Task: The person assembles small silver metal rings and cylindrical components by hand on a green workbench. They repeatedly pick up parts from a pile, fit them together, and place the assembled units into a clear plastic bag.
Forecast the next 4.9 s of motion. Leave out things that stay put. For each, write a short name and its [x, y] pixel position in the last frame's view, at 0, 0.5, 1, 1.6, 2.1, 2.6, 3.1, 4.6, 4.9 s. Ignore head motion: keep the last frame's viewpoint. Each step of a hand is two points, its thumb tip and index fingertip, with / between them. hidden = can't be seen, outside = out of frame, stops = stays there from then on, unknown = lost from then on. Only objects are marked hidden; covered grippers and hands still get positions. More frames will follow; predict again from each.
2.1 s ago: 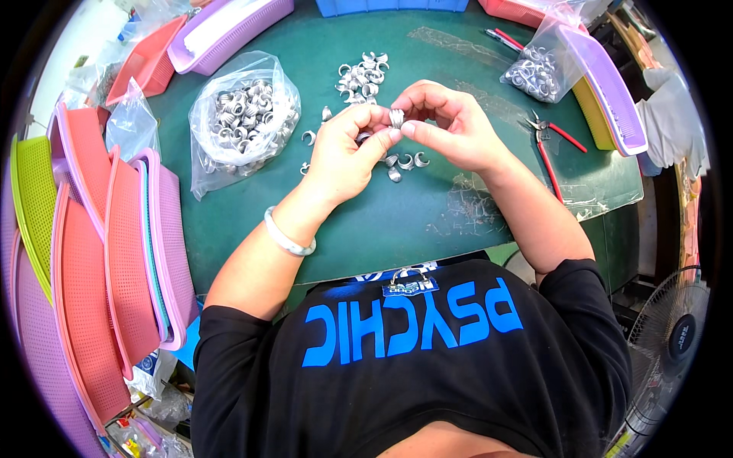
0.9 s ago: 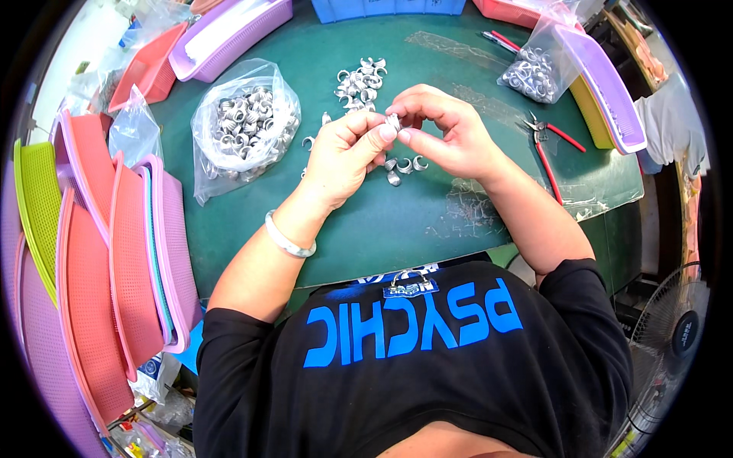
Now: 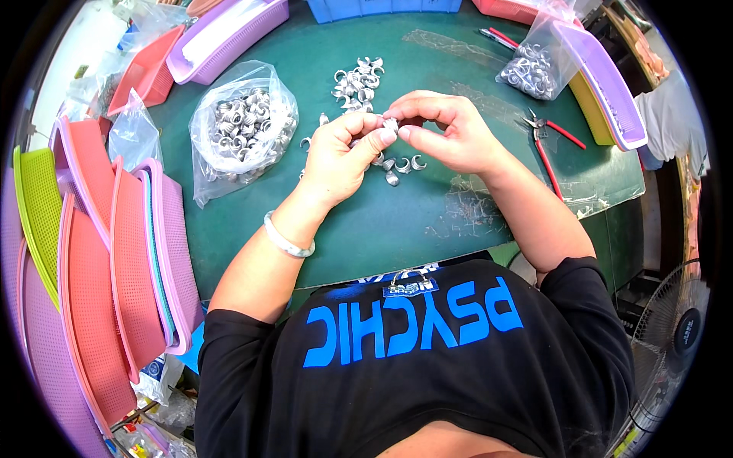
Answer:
ribbed silver ring: [391, 125] [392, 127] [394, 129] [388, 122] [389, 127] [437, 72] [553, 9] hidden hidden
ribbed silver ring: [418, 163] [418, 163] [418, 163] [418, 163] [418, 163] [418, 163] [418, 163] [402, 113] [380, 105]
handful of silver rings: [377, 158] [358, 145] [358, 146] [368, 155] [369, 157] [360, 157] hidden hidden [359, 150]
left hand: [391, 135]/[390, 130] [391, 139]/[389, 133] [392, 139]/[392, 132] [378, 124]/[395, 126] [376, 128]/[391, 130] [374, 127]/[389, 130] [371, 127]/[382, 126] [378, 126]/[389, 128] [373, 121]/[384, 129]
right hand: [407, 131]/[392, 121] [408, 135]/[395, 126] [407, 126]/[397, 126] [400, 137]/[389, 116] [398, 132]/[388, 117] [453, 71]/[448, 63] [553, 9]/[552, 4] [409, 123]/[400, 113] [392, 114]/[381, 102]

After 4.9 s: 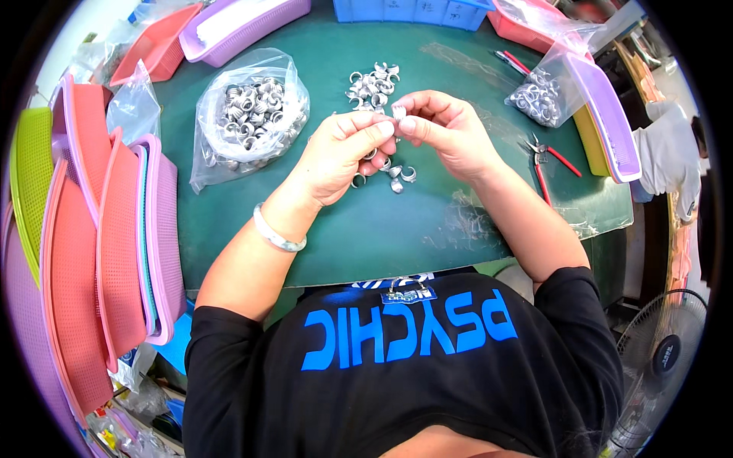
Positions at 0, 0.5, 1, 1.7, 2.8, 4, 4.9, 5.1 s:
ribbed silver ring: [399, 112] [396, 123] [399, 127] [400, 127] [398, 128] [369, 144] hidden hidden
ribbed silver ring: [408, 174] [408, 174] [408, 174] [408, 174] [408, 174] [408, 173] [408, 138] [406, 136]
handful of silver rings: [370, 153] [370, 155] [373, 157] hidden [375, 157] [368, 138] hidden hidden
left hand: [389, 126]/[397, 136] [386, 124]/[397, 136] [390, 125]/[398, 140] [398, 135]/[403, 127] [386, 128]/[406, 132] [372, 116]/[391, 121] [402, 140]/[406, 146] [398, 137]/[402, 139]
right hand: [408, 122]/[397, 109] [408, 137]/[396, 116] [408, 137]/[398, 119] [408, 139]/[400, 114] [409, 142]/[401, 119] [416, 177]/[411, 157] [418, 134]/[402, 134] [415, 136]/[396, 129]

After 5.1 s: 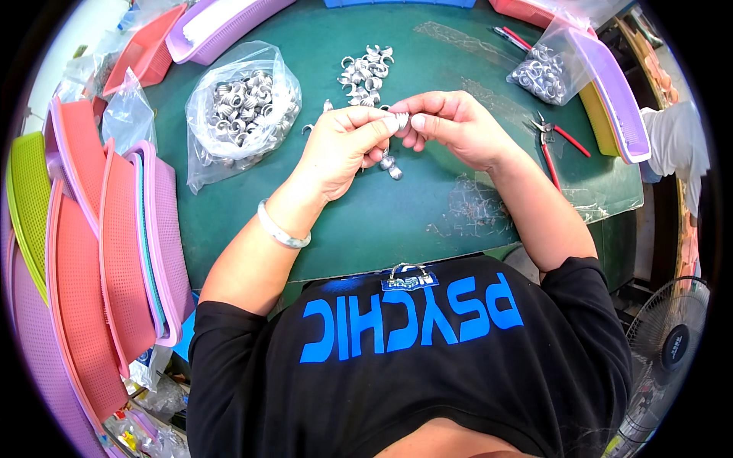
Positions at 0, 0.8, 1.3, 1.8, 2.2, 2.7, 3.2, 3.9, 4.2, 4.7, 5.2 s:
left hand: [394, 122]/[399, 124] [393, 127]/[401, 122] [391, 126]/[400, 122] [391, 121]/[399, 128] [397, 126]/[405, 124] [390, 124]/[396, 110] [245, 75]/[249, 71] [301, 74]/[307, 66] [342, 98]/[345, 90] [372, 116]/[368, 106] [380, 117]/[373, 111]
right hand: [412, 120]/[393, 114] [409, 131]/[398, 97] [411, 130]/[401, 90] [412, 132]/[400, 92] [413, 133]/[398, 94] [416, 129]/[408, 104] [629, 91]/[634, 80] [402, 97]/[389, 85] [380, 103]/[372, 96] [390, 98]/[380, 92] [389, 111]/[372, 89]

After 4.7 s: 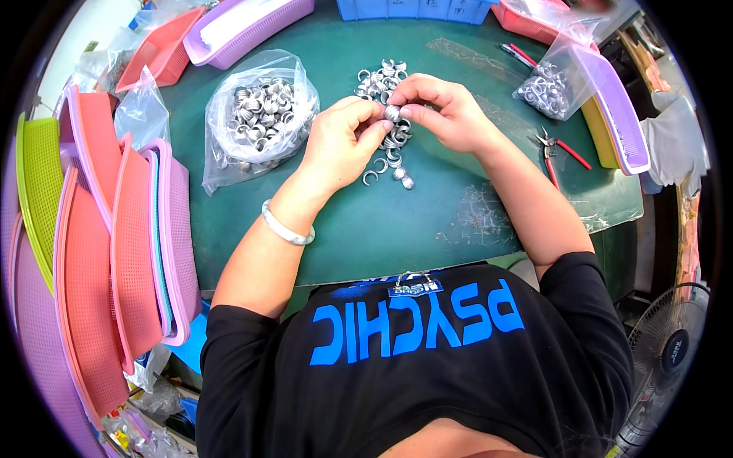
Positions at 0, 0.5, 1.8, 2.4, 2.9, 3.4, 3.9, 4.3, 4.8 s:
ribbed silver ring: [393, 113] [395, 113] [404, 96] hidden hidden hidden hidden hidden hidden
left hand: [387, 127]/[384, 118] [396, 129]/[390, 123] [389, 125]/[392, 106] [376, 120]/[380, 112] [374, 117]/[377, 112] [395, 120]/[390, 115] [395, 128]/[390, 109] [395, 130]/[394, 106] [398, 126]/[383, 88]
right hand: [405, 111]/[396, 105] [405, 123]/[390, 102] [426, 112]/[416, 84] [631, 109]/[638, 103] [409, 119]/[406, 108] [403, 120]/[402, 112] [408, 122]/[400, 102] [406, 126]/[397, 101] [408, 126]/[399, 93]

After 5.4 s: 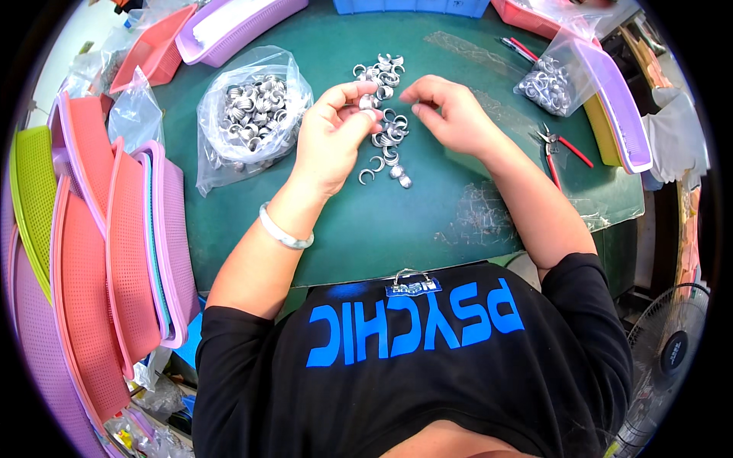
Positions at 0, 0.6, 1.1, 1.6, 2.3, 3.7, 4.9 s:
ribbed silver ring: hidden [401, 106] [396, 111] [390, 114] [393, 116] [581, 36] hidden
left hand: [372, 114]/[373, 85] [381, 118]/[386, 113] [392, 119]/[393, 120] [382, 112]/[390, 120] [377, 112]/[394, 120] [381, 126]/[390, 130] [277, 81]/[269, 77]
right hand: [419, 109]/[406, 99] [408, 119]/[401, 103] [403, 123]/[394, 98] [404, 123]/[394, 99] [400, 125]/[399, 109] [583, 45]/[583, 38] [592, 51]/[593, 62]

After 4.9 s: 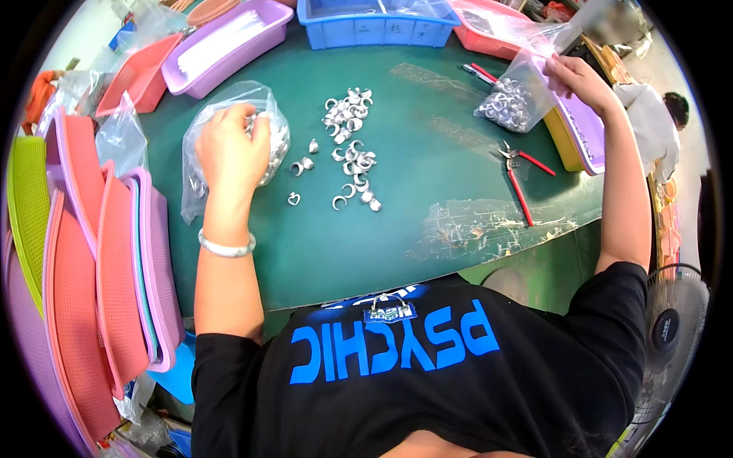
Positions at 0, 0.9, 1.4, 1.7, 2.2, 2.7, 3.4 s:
ribbed silver ring: hidden hidden [326, 117] [335, 118] [354, 136] stops
pile of silver rings: [347, 112] [335, 132] [378, 160] stops
left hand: [258, 114]/[251, 110] [311, 146]/[323, 135] [316, 151]/[326, 137] [334, 157]/[350, 147] [355, 146]/[355, 123] [354, 145]/[359, 127] [357, 148]/[363, 126]
right hand: [548, 66]/[550, 77] [335, 124]/[328, 108] [375, 126]/[357, 119] [349, 116]/[331, 114] [360, 133]/[357, 139] [373, 148]/[361, 144] [371, 151]/[358, 144]

